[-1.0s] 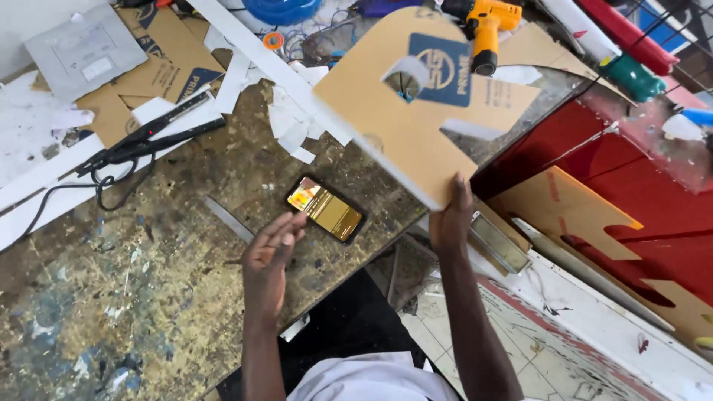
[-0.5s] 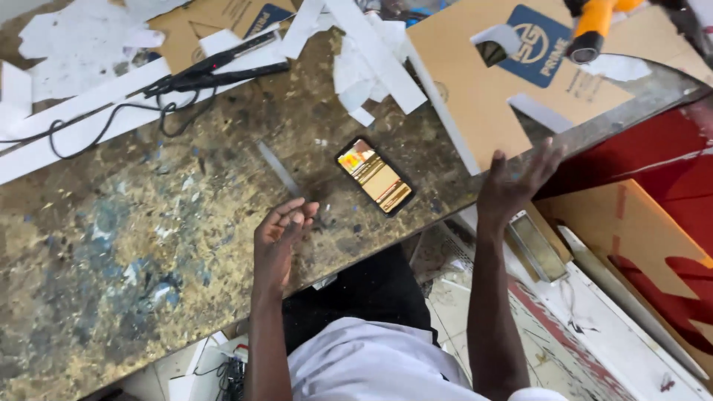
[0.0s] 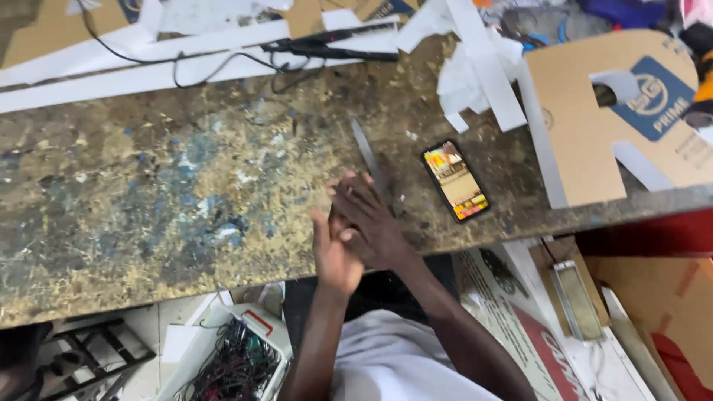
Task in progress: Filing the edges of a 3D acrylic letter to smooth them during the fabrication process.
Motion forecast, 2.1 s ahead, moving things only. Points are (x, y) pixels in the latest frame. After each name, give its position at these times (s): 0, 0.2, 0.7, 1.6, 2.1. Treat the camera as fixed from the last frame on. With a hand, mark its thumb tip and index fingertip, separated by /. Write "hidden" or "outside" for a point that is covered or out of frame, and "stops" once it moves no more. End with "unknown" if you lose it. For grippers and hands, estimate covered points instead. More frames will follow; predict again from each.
flat metal file: (368, 156) (368, 156) (368, 156) (372, 153) (442, 126)
left hand: (315, 213)/(342, 175) (307, 261)/(322, 188) (317, 200)/(305, 166) (335, 192)/(343, 186) (344, 187)/(350, 181)
right hand: (391, 189)/(400, 155) (389, 178)/(378, 151) (344, 198)/(343, 149) (387, 164)/(382, 151) (464, 138)/(456, 131)

